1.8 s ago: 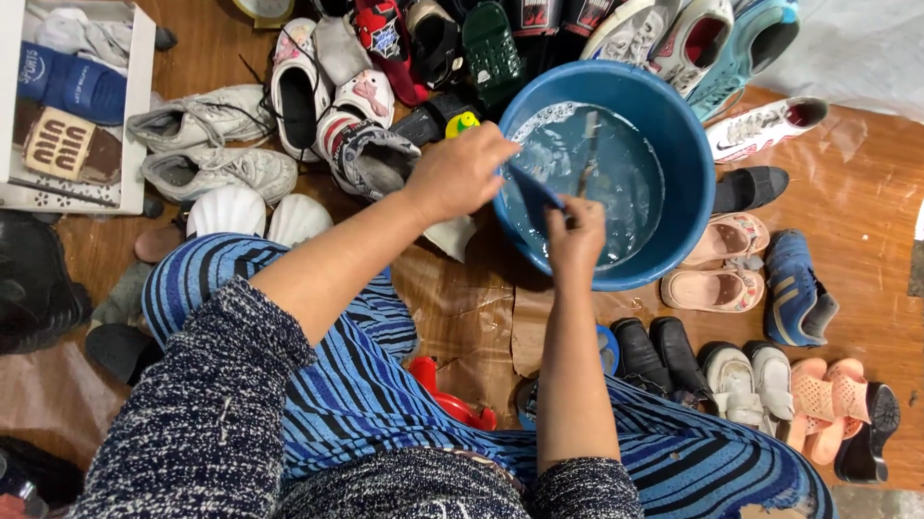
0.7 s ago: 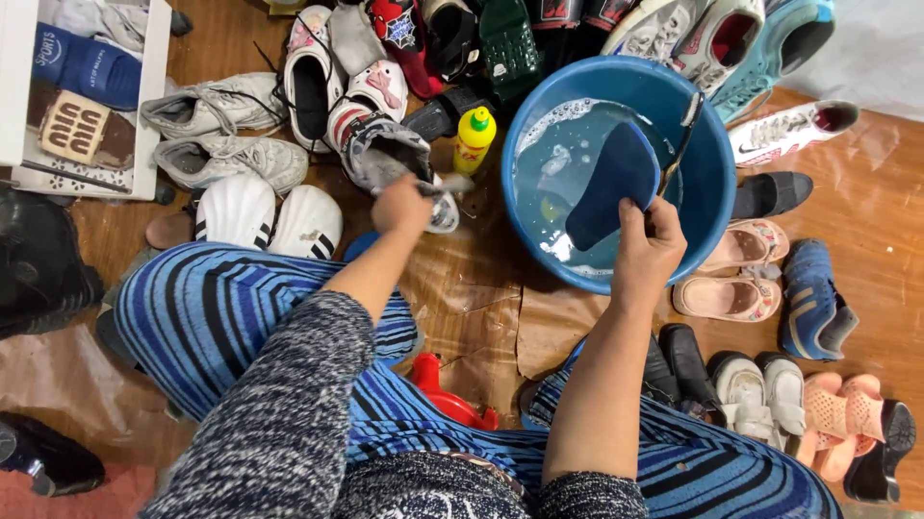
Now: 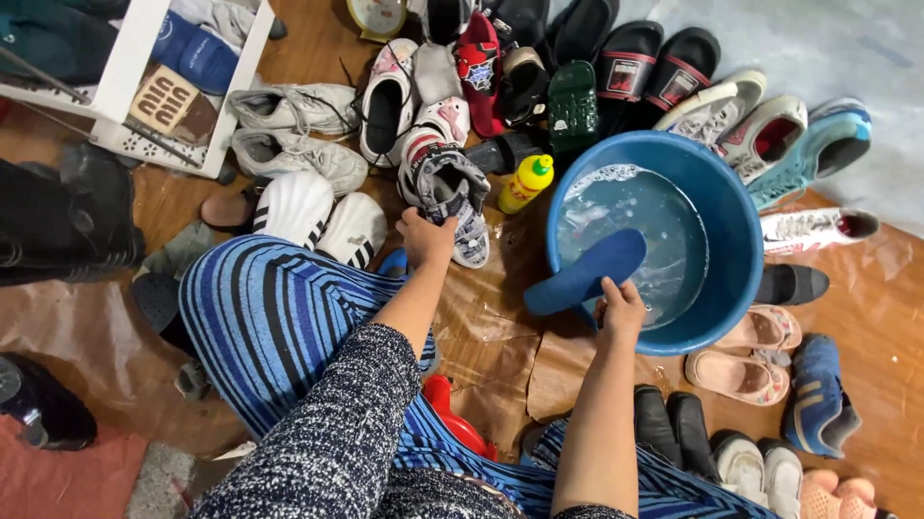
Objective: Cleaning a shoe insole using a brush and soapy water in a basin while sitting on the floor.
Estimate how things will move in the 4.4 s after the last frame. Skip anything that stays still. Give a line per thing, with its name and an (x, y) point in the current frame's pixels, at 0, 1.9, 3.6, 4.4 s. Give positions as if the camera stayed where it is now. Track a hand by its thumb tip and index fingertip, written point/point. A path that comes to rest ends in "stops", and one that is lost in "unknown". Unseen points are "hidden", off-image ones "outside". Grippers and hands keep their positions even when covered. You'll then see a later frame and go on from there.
blue insole: (589, 271) (572, 295) (578, 298) (582, 297)
grey patterned high-top sneaker: (445, 190) (452, 172) stops
black shoelace: (370, 98) (460, 26) hidden hidden
left hand: (448, 218)/(413, 213) outside (443, 3)/outside (445, 103)/(447, 102)
right hand: (606, 279)/(607, 283) (583, 303)/(596, 314) (587, 309)/(595, 324) (589, 309)/(595, 325)

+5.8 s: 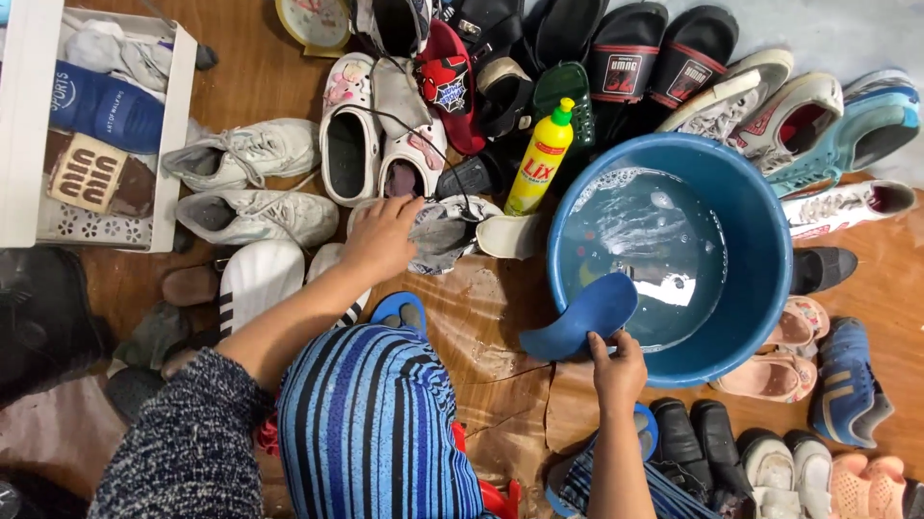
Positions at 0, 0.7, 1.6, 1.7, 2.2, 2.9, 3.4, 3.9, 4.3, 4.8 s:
blue insole: (583, 317) (545, 95) (517, 197) (502, 169) (467, 160) (878, 465) (545, 456) (514, 362) (504, 341) (481, 483)
black and yellow toothbrush: hidden hidden hidden hidden hidden outside (710, 462) (597, 391) (584, 356) (627, 307)
grey patterned high-top sneaker: (433, 234) (431, 249) (428, 245) (431, 258) (414, 304) (449, 246) (486, 304) (470, 289) (456, 303) (513, 399)
left hand: (411, 242)/(422, 200) (413, 245)/(410, 218) (400, 239)/(405, 218) (422, 253)/(413, 237) (387, 299)/(382, 303) (410, 248)/(404, 227) (477, 314)/(476, 309) (465, 313)/(471, 309) (455, 326)/(459, 318) (487, 390)/(469, 391)
right hand: (592, 335)/(603, 342) (553, 139)/(560, 148) (530, 228)/(533, 231) (518, 197)/(520, 201) (488, 185)/(490, 187) (839, 465)/(817, 423) (611, 464)/(597, 462) (551, 467)/(543, 428) (524, 429)/(556, 376) (612, 306)/(608, 300)

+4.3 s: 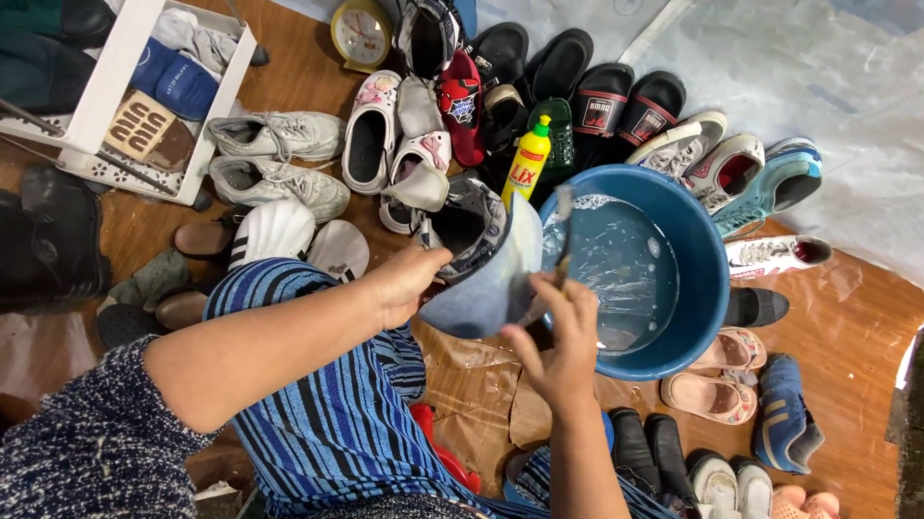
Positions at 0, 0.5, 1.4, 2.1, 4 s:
blue insole: (491, 281) (457, 402) (440, 415) (434, 410) hidden
black and yellow toothbrush: (557, 262) (593, 277) hidden (610, 254) (662, 276)
grey patterned high-top sneaker: (459, 228) (492, 318) (484, 337) (485, 337) (557, 321)
left hand: (454, 257)/(455, 262) (473, 315)/(455, 328) (462, 330)/(429, 333) (460, 329)/(431, 331) unknown
right hand: (504, 323)/(534, 279) (582, 270)/(579, 275) (545, 266)/(539, 273) (567, 275)/(588, 261) (593, 321)/(599, 313)

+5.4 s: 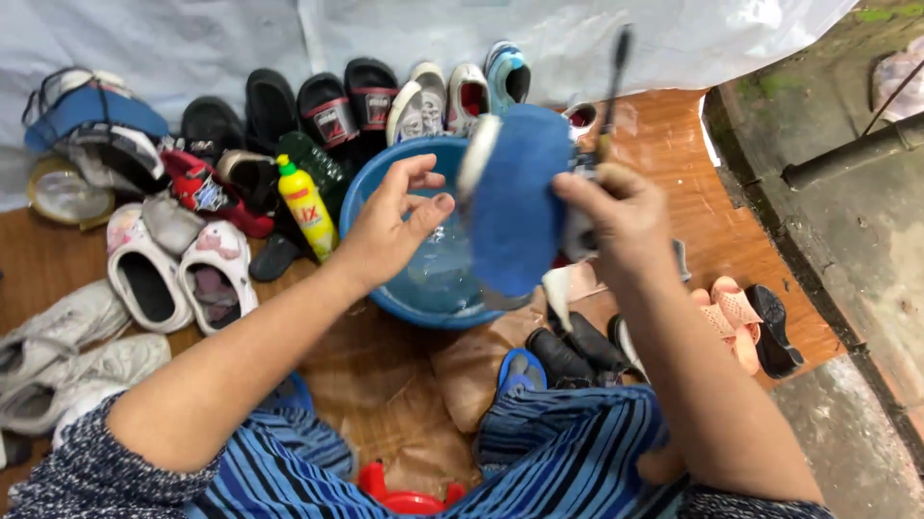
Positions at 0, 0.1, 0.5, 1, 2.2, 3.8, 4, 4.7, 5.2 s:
blue insole: (517, 199) (599, 154) (762, 62) (755, 111) (606, 60) (607, 67) (607, 67) hidden hidden
black and yellow toothbrush: (609, 115) (684, 87) (827, 72) (818, 140) (647, 81) (747, 100) (688, 131) (468, 358) (435, 268)
grey patterned high-top sneaker: (566, 231) (620, 214) (731, 185) (731, 215) (577, 145) (601, 135) (601, 135) (601, 135) hidden
white and pink Nike shoe: (580, 121) (580, 121) (580, 121) (567, 142) (543, 125) (548, 133) stops
white clog with black stripes: (101, 441) (101, 441) (101, 441) (101, 441) (101, 441) (101, 441) (101, 441) (101, 441) (132, 457)
left hand: (447, 202)/(435, 169) (465, 184)/(458, 169) (528, 160)/(526, 153) (560, 136)/(570, 129) (533, 147)/(534, 148) unknown
right hand: (549, 181)/(575, 198) (614, 152)/(637, 170) (755, 112)/(772, 143) (754, 158)/(757, 171) (608, 91)/(612, 107) (718, 145)/(705, 134) (675, 193)/(666, 169) (524, 356)/(480, 344) (479, 288)/(442, 261)

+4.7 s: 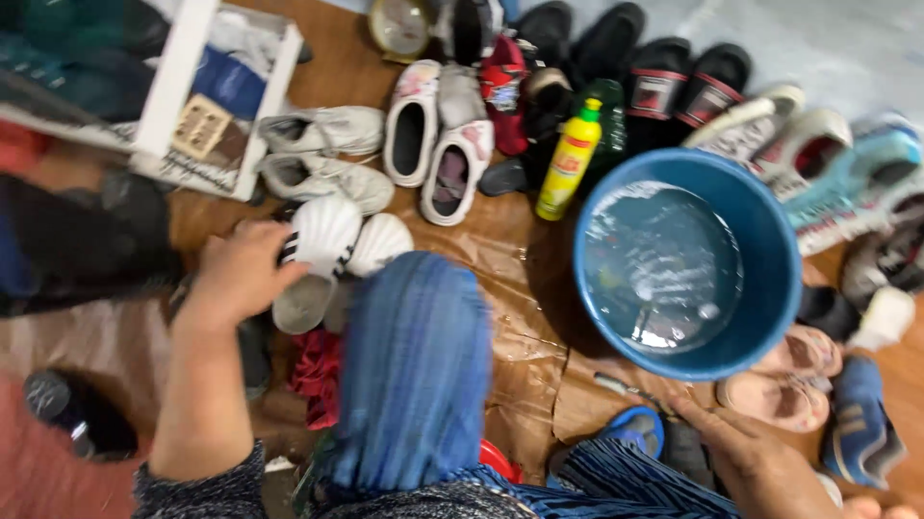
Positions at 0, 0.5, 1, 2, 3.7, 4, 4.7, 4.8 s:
black and yellow toothbrush: (650, 399) (684, 301) (672, 315) (733, 299) hidden hidden hidden (694, 246)
white clog with black stripes: (315, 259) (319, 253) (325, 262) (371, 262) stops
black heeled mule with gold buckle: (79, 415) (79, 415) (79, 415) (79, 415) (79, 415) (89, 396) (211, 317) (239, 328)
left hand: (305, 263)/(288, 228) (340, 293)/(316, 301) (329, 266)/(330, 269) (355, 384)/(355, 353) (132, 425)/(59, 463) (126, 419)/(102, 429) (171, 387)/(188, 371) (181, 384)/(213, 347)
right hand: (711, 444)/(678, 400) (720, 353)/(701, 301) (716, 363)/(690, 314) (773, 354)/(754, 307) unknown

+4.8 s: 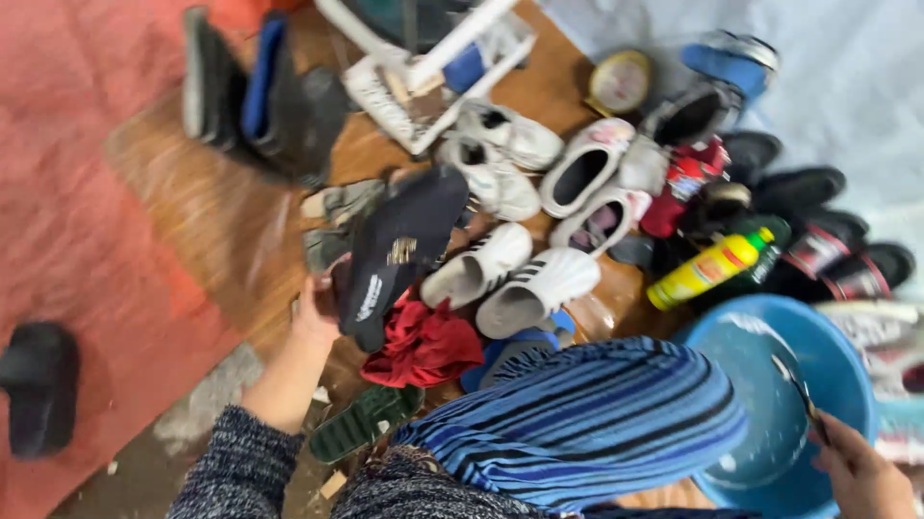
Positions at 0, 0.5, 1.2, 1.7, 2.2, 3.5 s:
black and yellow toothbrush: (803, 396) (820, 417) (847, 432) (856, 471) outside outside
black heeled mule with gold buckle: (397, 257) (575, 323) (533, 323) (596, 291) (838, 382) (637, 259)
left hand: (328, 277)/(362, 260) (541, 361)/(532, 332) (500, 317)/(495, 308) (551, 271)/(564, 276) (777, 309)/(783, 333) (568, 238)/(560, 225)
right hand: (823, 452)/(822, 417) (845, 475)/(840, 434) (871, 493)/(863, 450) outside/(874, 493) outside (890, 414)/(880, 385)

